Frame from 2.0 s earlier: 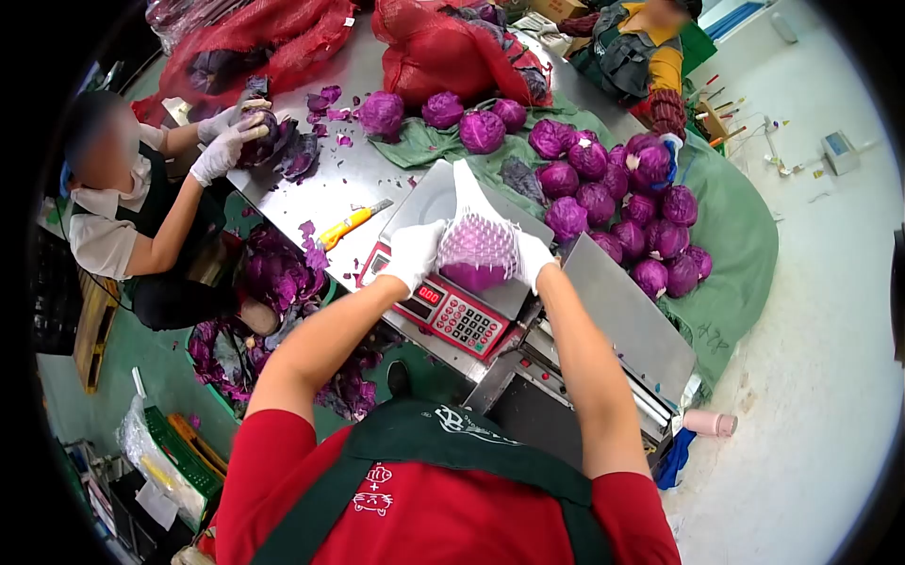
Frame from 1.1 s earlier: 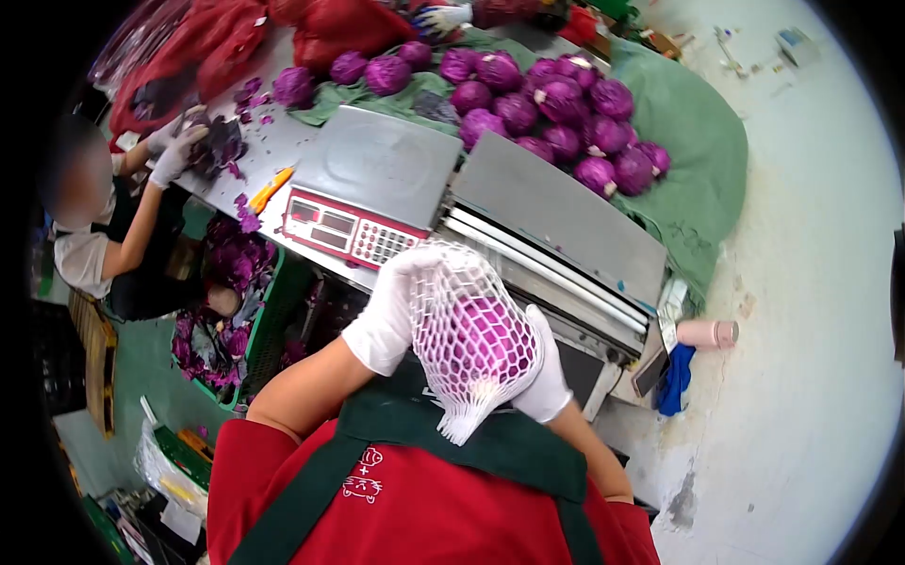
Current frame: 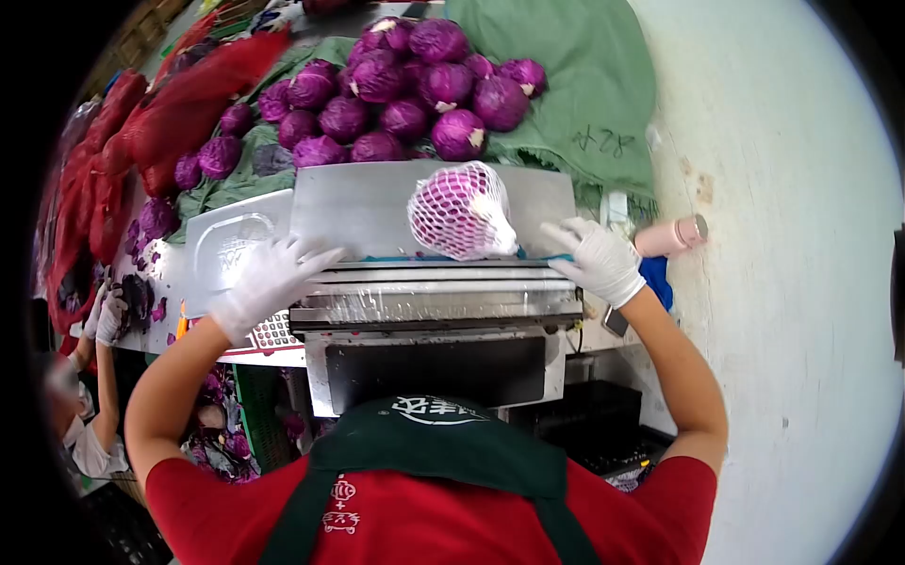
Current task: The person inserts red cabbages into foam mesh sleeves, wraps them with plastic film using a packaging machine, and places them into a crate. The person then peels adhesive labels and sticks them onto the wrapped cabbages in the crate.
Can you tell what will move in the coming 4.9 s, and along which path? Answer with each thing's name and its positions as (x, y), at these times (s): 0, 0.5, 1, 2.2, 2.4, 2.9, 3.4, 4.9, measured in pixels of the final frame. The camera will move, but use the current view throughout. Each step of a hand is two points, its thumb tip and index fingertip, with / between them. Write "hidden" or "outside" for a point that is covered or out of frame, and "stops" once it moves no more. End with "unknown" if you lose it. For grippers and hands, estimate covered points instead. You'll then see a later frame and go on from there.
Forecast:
red cabbage: (457, 210) (457, 210) (465, 211) (467, 419) (460, 418) (450, 485) (469, 481) hidden
white foam mesh sleeve: (461, 210) (461, 210) (464, 211) (464, 419) (459, 418) (450, 485) (468, 480) hidden
clear plastic film sheet: (441, 299) (464, 300) (466, 219) (457, 427) (463, 426) (452, 496) (492, 504) hidden
left hand: (317, 285)/(339, 247) (347, 289)/(356, 291) (459, 205)/(448, 167) (345, 413)/(357, 428) (420, 419)/(423, 420) (454, 427)/(447, 423) (523, 442)/(531, 434) (379, 104)/(395, 41)
right hand: (558, 263)/(548, 227) (575, 305)/(578, 308) (495, 242)/(500, 177) (541, 397)/(534, 411) (493, 407)/(479, 416) (452, 439)/(445, 444) (536, 515)/(527, 469) (626, 413)/(630, 404)

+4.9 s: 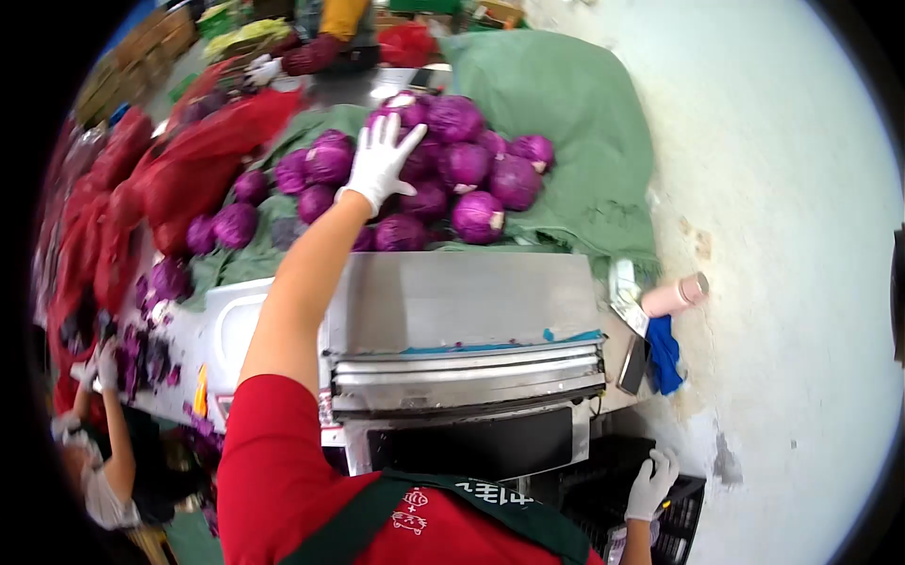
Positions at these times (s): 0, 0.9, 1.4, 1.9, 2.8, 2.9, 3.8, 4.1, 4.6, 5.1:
red cabbage: (392, 144) (494, 231) (456, 291) (440, 330) (440, 330) (440, 330) (469, 392) (464, 491) (478, 498) (513, 370)
white foam mesh sleeve: hidden (623, 270) (746, 325) (559, 385) (561, 433) (552, 427) (482, 400) (472, 495) (477, 489) (511, 365)
left hand: (408, 188)/(425, 124) (486, 262)/(465, 182) (459, 320)/(429, 248) (563, 469)/(529, 362) (511, 409)/(512, 392) (513, 451)/(515, 443) (392, 348)/(446, 355) (418, 423)/(480, 438) (417, 431)/(475, 436) (422, 362)/(433, 318)
right hand: (649, 463)/(653, 455) (634, 250)/(633, 259) (723, 356)/(725, 348) (584, 410)/(578, 402) (543, 379)/(551, 385) (549, 364)/(548, 368) (523, 364)/(510, 364) (536, 517)/(511, 521) (514, 448)/(502, 439) (557, 336)/(517, 333)

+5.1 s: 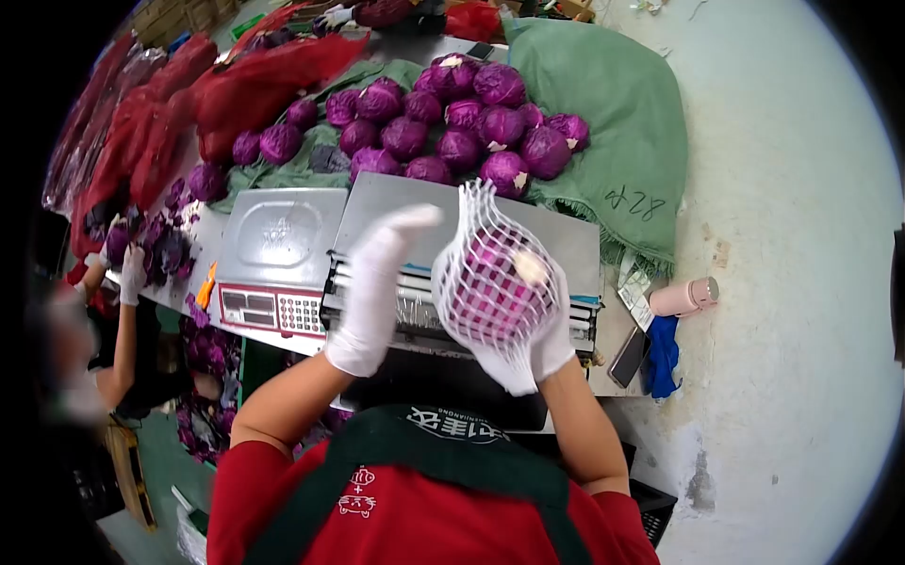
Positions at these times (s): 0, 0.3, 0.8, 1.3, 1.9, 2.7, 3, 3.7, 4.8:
red cabbage: (495, 287) (481, 233) (499, 250) (482, 240) (482, 240) (468, 400) (468, 399) (460, 451) outside
white foam mesh sleeve: (496, 287) (481, 241) (497, 257) (481, 243) (481, 243) (465, 398) (466, 396) (459, 450) outside
clear plastic film sheet: hidden hidden hidden (472, 318) (489, 245) (463, 382) (467, 408) (462, 452) outside
left hand: (404, 227)/(428, 203) (458, 190)/(471, 193) (475, 191)/(468, 185) (374, 295)/(403, 289) (446, 279)/(480, 192) (436, 395)/(440, 388) (381, 393)/(386, 405) (451, 430)/(450, 427) (574, 517)/(575, 514)
right hand: (543, 261)/(506, 248) (522, 206)/(500, 206) (545, 225)/(537, 230) (559, 325)/(543, 318) (555, 227)/(543, 198) (519, 410)/(504, 399) (535, 425)/(528, 430) (491, 433)/(483, 433) outside

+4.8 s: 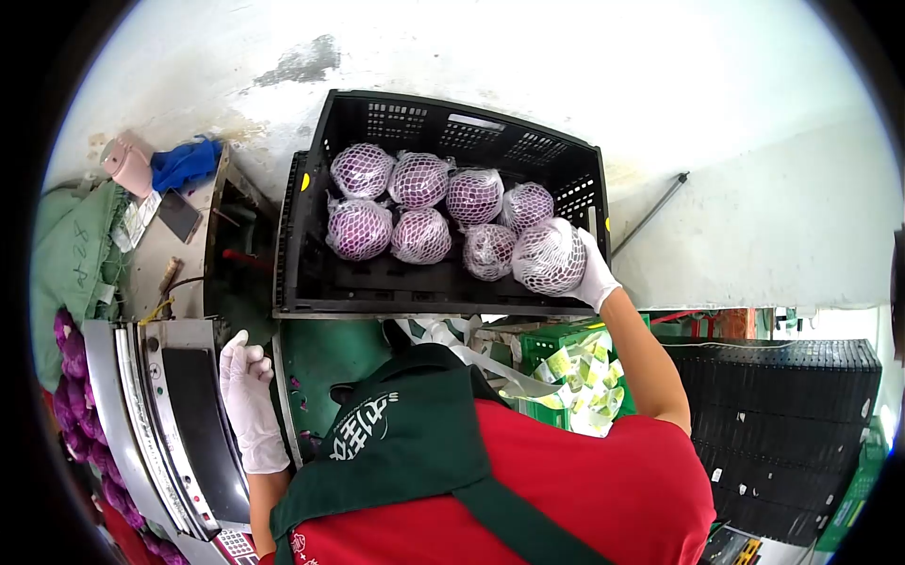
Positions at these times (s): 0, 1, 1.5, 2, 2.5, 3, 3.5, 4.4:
red cabbage: outside outside outside outside outside (187, 563) (193, 559) (197, 560)
left hand: (235, 348)/(243, 334) (254, 389)/(260, 378) unknown
right hand: (578, 225)/(544, 232) (559, 228)/(543, 227) unknown

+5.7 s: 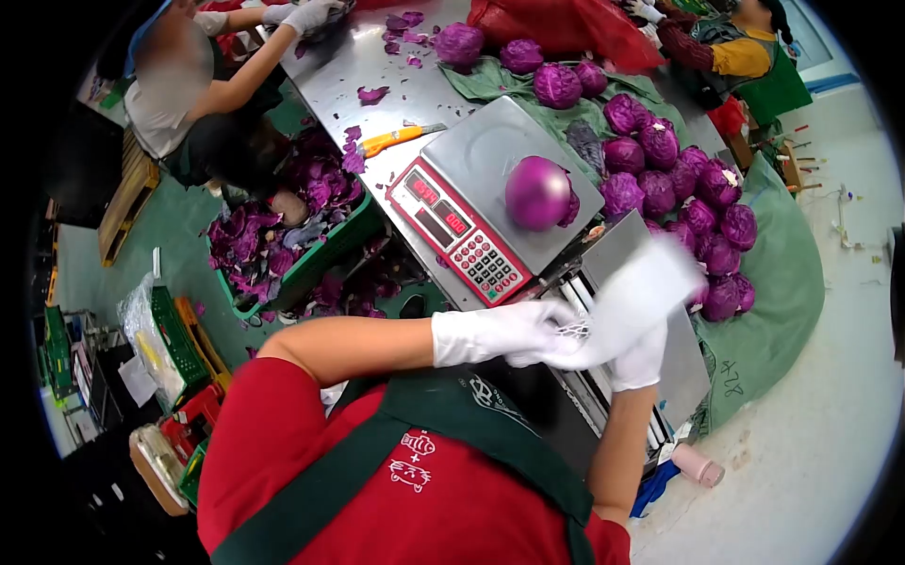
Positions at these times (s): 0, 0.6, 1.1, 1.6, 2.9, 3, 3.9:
red cabbage: (540, 194) (527, 211) (536, 384) (682, 435) (679, 364) (679, 364) (591, 450)
white foam mesh sleeve: (622, 304) (535, 189) (556, 376) (689, 439) (681, 364) (681, 364) (592, 450)
clear plastic film sheet: hidden hidden hidden hidden (645, 408) (664, 413) (591, 425)
left hand: (571, 347)/(574, 338) (507, 177)/(512, 172) (547, 286)/(577, 307) (705, 386)/(714, 397) (627, 343)/(628, 346) (646, 331)/(645, 337) (610, 416)/(584, 438)
right hand: (649, 283)/(627, 281) (552, 193)/(554, 190) (636, 341)/(610, 334) (719, 428)/(715, 398) (669, 453)/(670, 454) (693, 456)/(695, 458) (596, 480)/(577, 458)

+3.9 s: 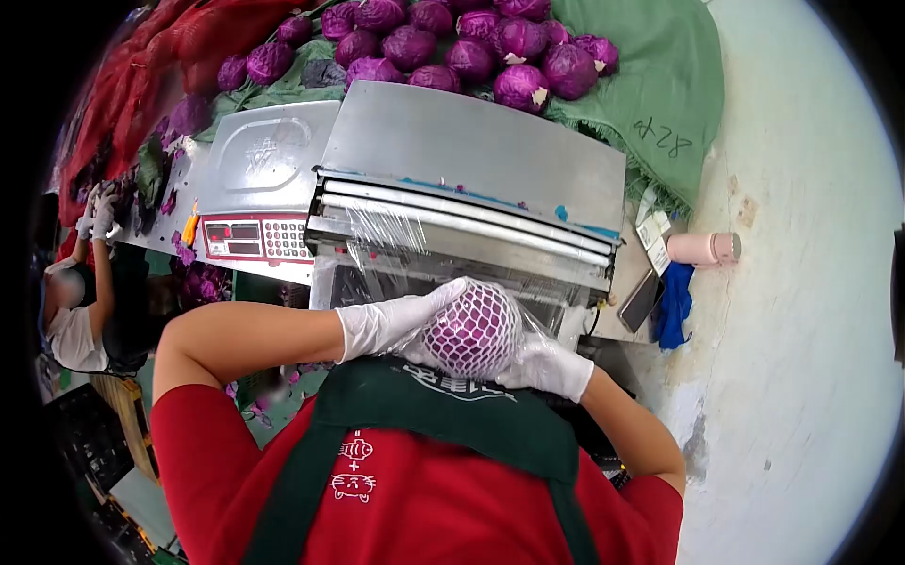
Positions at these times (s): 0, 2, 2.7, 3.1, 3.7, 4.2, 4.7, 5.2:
red cabbage: (470, 328) (519, 520) hidden hidden hidden hidden hidden hidden
red cabbage: (191, 114) (191, 114) (191, 114) (191, 114) (185, 113) (230, 128) (265, 159) (265, 159)
white foam mesh sleeve: (470, 328) (520, 522) hidden hidden hidden hidden hidden hidden
clear plastic film sheet: (460, 299) (513, 512) hidden hidden hidden hidden hidden hidden
left hand: (459, 276)/(476, 316) (542, 452)/(549, 435) (422, 409)/(429, 395) (225, 205)/(221, 193) (190, 105)/(171, 105) (217, 114)/(222, 104) (260, 150)/(243, 121) (257, 146)/(238, 135)
right hand: (515, 356)/(486, 342) (524, 518)/(543, 495) (601, 489)/(614, 480) (585, 414)/(597, 398) (478, 236)/(477, 210) (501, 241)/(497, 222) (651, 183)/(643, 177) (615, 122)/(617, 104)

